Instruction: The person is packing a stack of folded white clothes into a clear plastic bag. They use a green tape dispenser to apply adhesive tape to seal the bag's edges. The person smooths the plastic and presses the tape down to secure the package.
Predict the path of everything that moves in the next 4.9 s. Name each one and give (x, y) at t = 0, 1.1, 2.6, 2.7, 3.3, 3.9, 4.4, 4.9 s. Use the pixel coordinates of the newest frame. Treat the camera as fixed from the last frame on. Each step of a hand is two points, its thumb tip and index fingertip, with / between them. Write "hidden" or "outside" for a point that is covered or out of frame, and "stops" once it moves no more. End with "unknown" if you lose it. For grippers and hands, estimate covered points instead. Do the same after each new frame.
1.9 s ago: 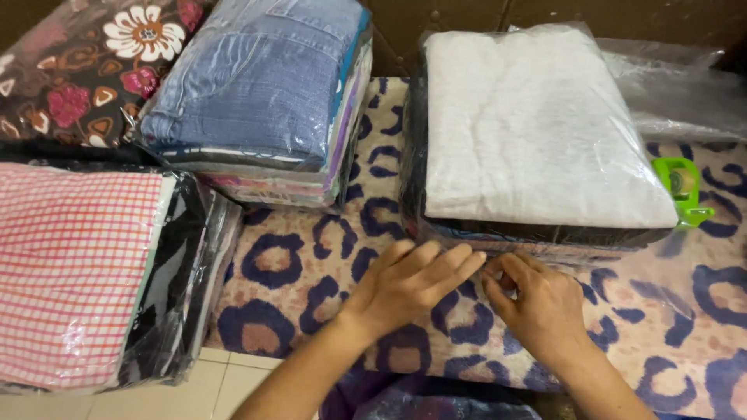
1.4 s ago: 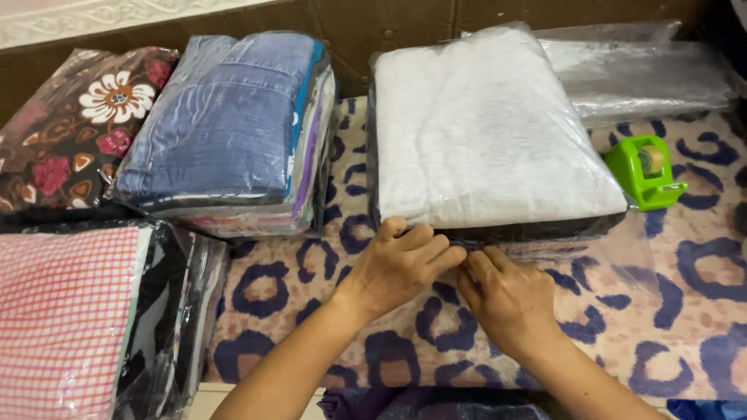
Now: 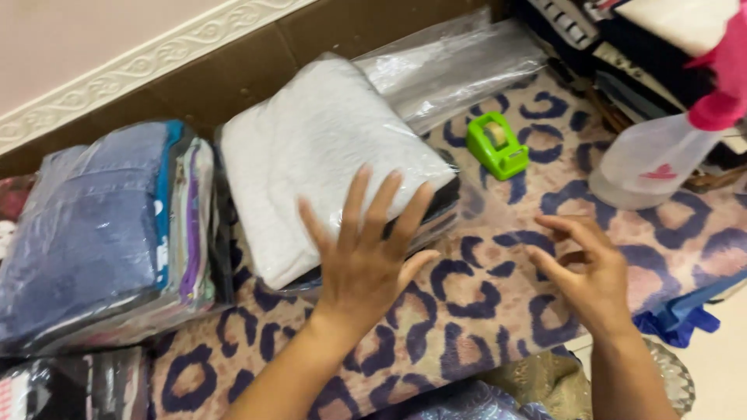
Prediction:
left hand: (436, 255)/(429, 192) (478, 211)/(465, 237) (382, 239)/(387, 205) (383, 240)/(386, 206) (383, 242)/(386, 208) (520, 262)/(480, 255) (449, 251)/(445, 237) (445, 253)/(445, 235)
right hand: (529, 252)/(537, 221) (489, 268)/(497, 233) (428, 263)/(427, 240) (428, 262)/(428, 240) (417, 313)/(424, 314) (562, 273)/(559, 273) (459, 261)/(463, 257) (451, 249)/(456, 245)

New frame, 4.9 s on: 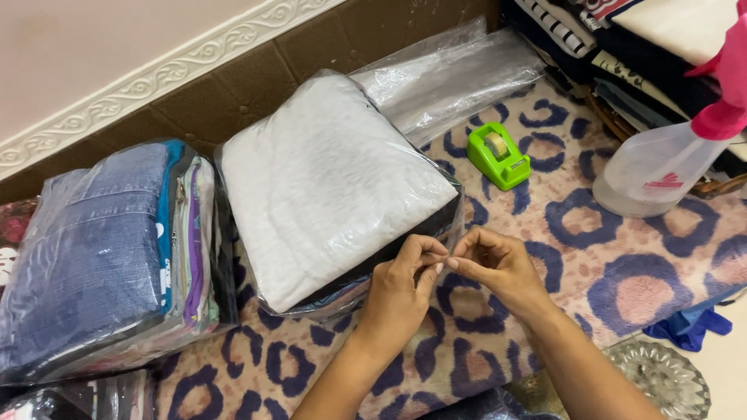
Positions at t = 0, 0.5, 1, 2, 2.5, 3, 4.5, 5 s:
white clothes stack in clear plastic bag: (336, 195) (336, 197) (331, 202) (309, 204) (312, 200) (303, 205) (310, 203) (306, 200)
strip of clear adhesive tape: hidden hidden hidden hidden hidden hidden (443, 265) (412, 263)
left hand: (442, 270)/(441, 252) (462, 272)/(442, 258) (445, 263)/(443, 272) (421, 237)/(402, 205) (410, 254)/(403, 208) (345, 264)/(398, 213) (348, 272)/(392, 216) (401, 272)/(375, 208)
right hand: (448, 265)/(453, 260) (444, 263)/(476, 231) (451, 259)/(461, 262) (419, 253)/(443, 268) (499, 196)/(505, 204) (510, 158)/(510, 161) (455, 275)/(454, 276) (416, 266)/(417, 271)

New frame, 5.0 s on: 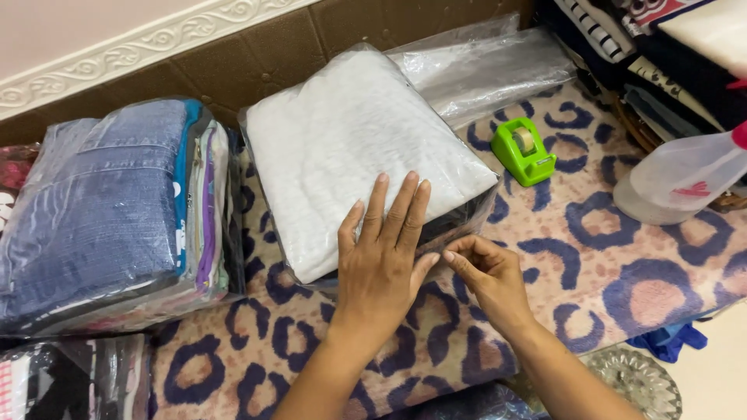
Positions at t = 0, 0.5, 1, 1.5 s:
left hand: (433, 256)/(425, 185) (434, 242)/(426, 178) (440, 252)/(439, 190) (324, 226)/(274, 180)
right hand: (445, 252)/(445, 257) (441, 250)/(442, 252) (449, 259)/(458, 274) (518, 199)/(505, 174)

